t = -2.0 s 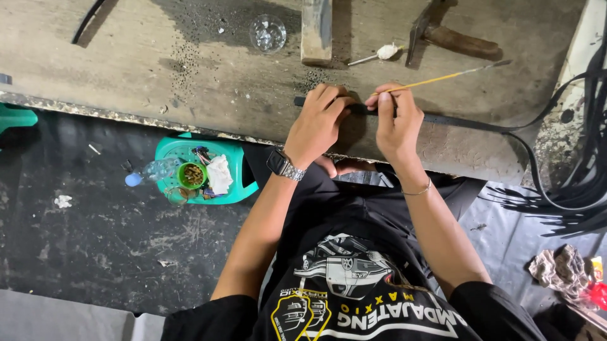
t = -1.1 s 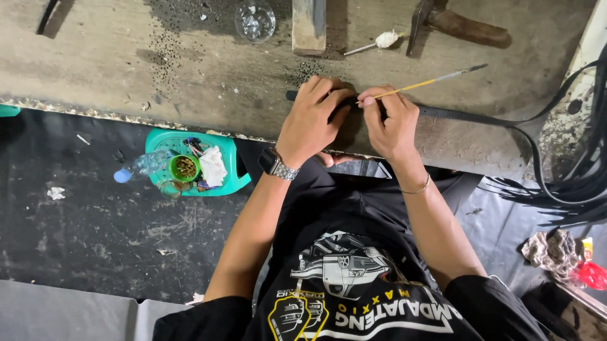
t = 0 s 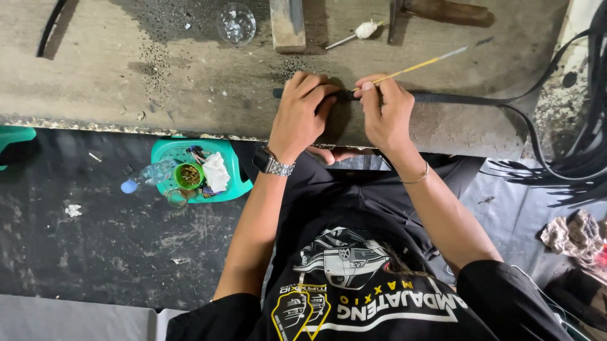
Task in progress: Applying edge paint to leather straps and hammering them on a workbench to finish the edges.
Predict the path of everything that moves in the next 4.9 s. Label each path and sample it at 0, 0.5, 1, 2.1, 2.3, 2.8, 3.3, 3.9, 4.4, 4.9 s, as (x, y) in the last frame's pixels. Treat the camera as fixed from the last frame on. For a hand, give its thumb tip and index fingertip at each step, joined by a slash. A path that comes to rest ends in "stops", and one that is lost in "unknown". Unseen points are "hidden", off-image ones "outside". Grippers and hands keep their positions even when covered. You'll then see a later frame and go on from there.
thin yellow paintbrush: (417, 66) (402, 79) (375, 88) (422, 77) (418, 81) (386, 97) (449, 87) (438, 88) (401, 100) (449, 90)
long black leather strap: (512, 99) (516, 102) (519, 101) (525, 103) (523, 102) (517, 101) (524, 103) stops
long black leather strap: (521, 114) (523, 116) (525, 116) (536, 121) (532, 120) (528, 116) (536, 123) stops
left hand: (336, 95)/(338, 92) (336, 95)/(337, 94) (337, 94)/(339, 94) (358, 96)/(358, 91) (358, 95)/(355, 93) (358, 97)/(359, 89) (359, 97)/(360, 93) (371, 97)/(372, 92) stops
right hand: (370, 84)/(359, 89) (364, 89)/(355, 92) (356, 95)/(353, 99) (384, 93)/(374, 94) (382, 93)/(372, 95) (372, 96)/(367, 95) (406, 92)/(395, 93) (399, 95)/(388, 95) (387, 98)/(381, 97) (410, 97)/(400, 97)

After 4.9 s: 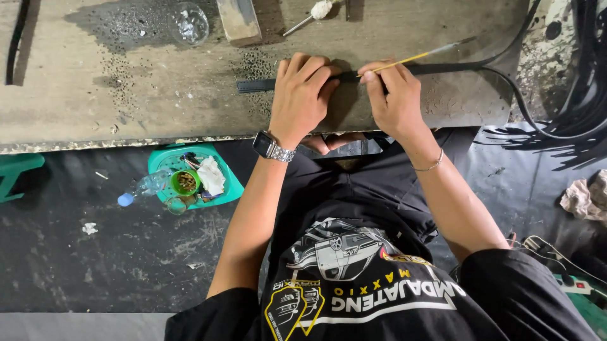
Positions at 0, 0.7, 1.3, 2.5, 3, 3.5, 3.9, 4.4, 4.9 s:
thin yellow paintbrush: (413, 58) (437, 32) (359, 46) (359, 46) (374, 33) (390, 52) (431, 43) (416, 56) (472, 50)
left hand: (335, 77)/(334, 76) (335, 77)/(337, 74) (341, 76)/(341, 75) (365, 76)/(365, 70) (365, 77)/(363, 73) (365, 74)/(366, 66) stops
right hand: (370, 71)/(362, 73) (388, 57)/(375, 62) (391, 75)/(391, 70) (383, 74)/(385, 60) (402, 28)/(408, 34) (416, 55)/(409, 59) (401, 60)/(392, 62) (382, 67)/(378, 68) (434, 57)/(420, 54)

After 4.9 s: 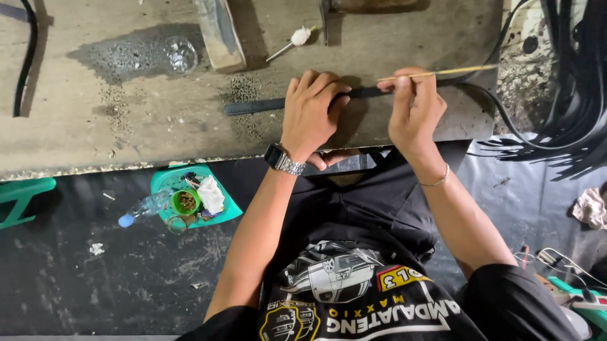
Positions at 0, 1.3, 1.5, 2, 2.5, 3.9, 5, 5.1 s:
thin yellow paintbrush: (441, 72) (365, 89) (368, 91) (364, 92) (453, 75) (439, 87) (428, 119) (426, 120)
long black leather strap: (469, 75) (477, 73) (477, 74) (477, 73) (478, 75) (480, 74) (488, 72) (487, 72)
long black leather strap: (487, 93) (506, 88) stops
left hand: (349, 97)/(346, 93) (355, 93)/(351, 91) (354, 95)/(353, 92) (364, 99)/(361, 88) stops
right hand: (406, 79)/(395, 77) (387, 93)/(391, 85) (387, 94)/(390, 86) (385, 96)/(390, 86) (439, 86)/(411, 90) (399, 87)/(391, 95) (414, 93)/(413, 93) (414, 91)/(411, 94)

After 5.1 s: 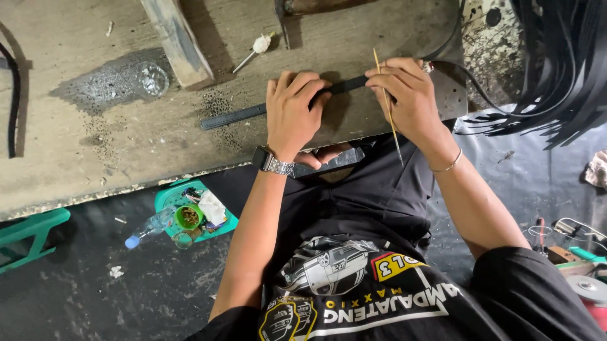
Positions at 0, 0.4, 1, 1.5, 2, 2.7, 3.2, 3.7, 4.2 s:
thin yellow paintbrush: (388, 106) (387, 103) (388, 103) (461, 52) (402, 65) (445, 63) (433, 68) (442, 64) (424, 58)
long black leather strap: (460, 66) (464, 62) (467, 60) (469, 67) (464, 63) (472, 72) (483, 72) (483, 72) (480, 68)
left hand: (327, 90)/(327, 86) (327, 91)/(327, 86) (350, 85)/(349, 80) (351, 85)/(351, 79) (354, 82)/(351, 79) (356, 87)/(353, 80) (356, 84)/(353, 76) (369, 79)/(368, 76) (370, 80)/(367, 76)
right hand: (372, 79)/(370, 83) (373, 77)/(369, 79) (374, 76)/(370, 77) (412, 61)/(392, 69) (371, 72)/(362, 80) (398, 66)/(384, 74) (393, 69)/(383, 76) (400, 65)/(389, 75) (390, 65)/(380, 75)

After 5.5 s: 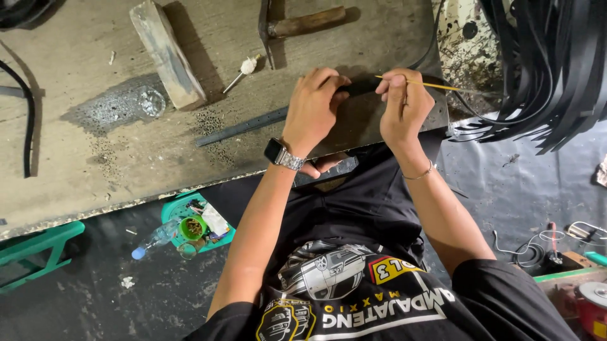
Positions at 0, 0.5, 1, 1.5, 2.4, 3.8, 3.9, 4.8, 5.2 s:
thin yellow paintbrush: (436, 86) (423, 66) (212, 71) (202, 87) stops
long black leather strap: (419, 61) (409, 59) (383, 66) stops
long black leather strap: (441, 83) (439, 79) (373, 84) (352, 88) (340, 26) (347, 39) (346, 39) (344, 40) (351, 44)
metal punch with white wrapped handle: (244, 70) (244, 70) (244, 70) (244, 70) (244, 70) (242, 64) (241, 69) (244, 98) (255, 101)
left hand: (348, 91)/(347, 86) (316, 91)/(316, 81) (277, 127)/(272, 124) (265, 125)/(262, 121) (292, 109)/(291, 106) (248, 69)/(237, 60) (252, 71)/(241, 68) (246, 101)/(243, 87) (258, 105)/(254, 89)
right hand: (401, 77)/(384, 80) (389, 78)/(375, 89) (233, 97)/(257, 105) (256, 113)/(254, 114) (274, 52)/(287, 30) (298, 128)/(290, 91) (299, 133)/(290, 89) (296, 154)/(288, 91) (289, 146)/(286, 94)

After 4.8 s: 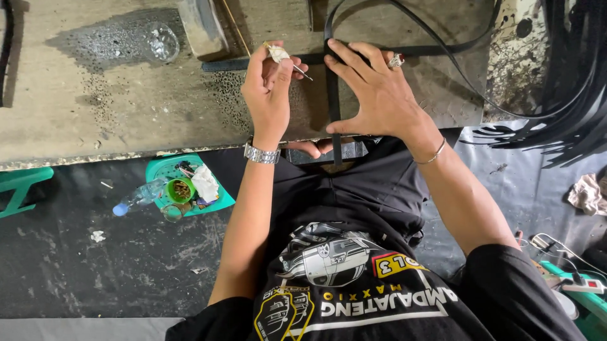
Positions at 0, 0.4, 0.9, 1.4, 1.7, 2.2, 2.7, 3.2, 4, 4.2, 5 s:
long black leather strap: (408, 11) (417, 17) (414, 15) (421, 19) (421, 20) (421, 21) (422, 18) (425, 22) (427, 21) (331, 25) outside
metal punch with white wrapped handle: (284, 58) (296, 64) (317, 72) (320, 75) (313, 71) (320, 72) (329, 81) (327, 80) (331, 82) stops
hammer with wooden handle: (311, 15) (311, 15) (311, 15) (311, 15) (311, 15) (311, 15) (311, 15) (311, 15) (311, 15) (311, 15) outside
left hand: (288, 61)/(285, 44) (301, 68)/(298, 49) (325, 77)/(317, 61) (325, 81)/(324, 61) (317, 75)/(318, 59) (323, 75)/(322, 69) (330, 85)/(336, 73) (326, 82)/(332, 72) (322, 86)/(337, 76) (330, 86)/(337, 74) (324, 88)/(337, 75)
right hand: (324, 131)/(329, 59) (320, 121)/(328, 61) (323, 120)/(330, 65) (322, 120)/(330, 64) (326, 120)/(332, 66) (325, 121)/(331, 64) (329, 120)/(327, 63) (330, 122)/(327, 63) (339, 105)/(340, 68) unknown

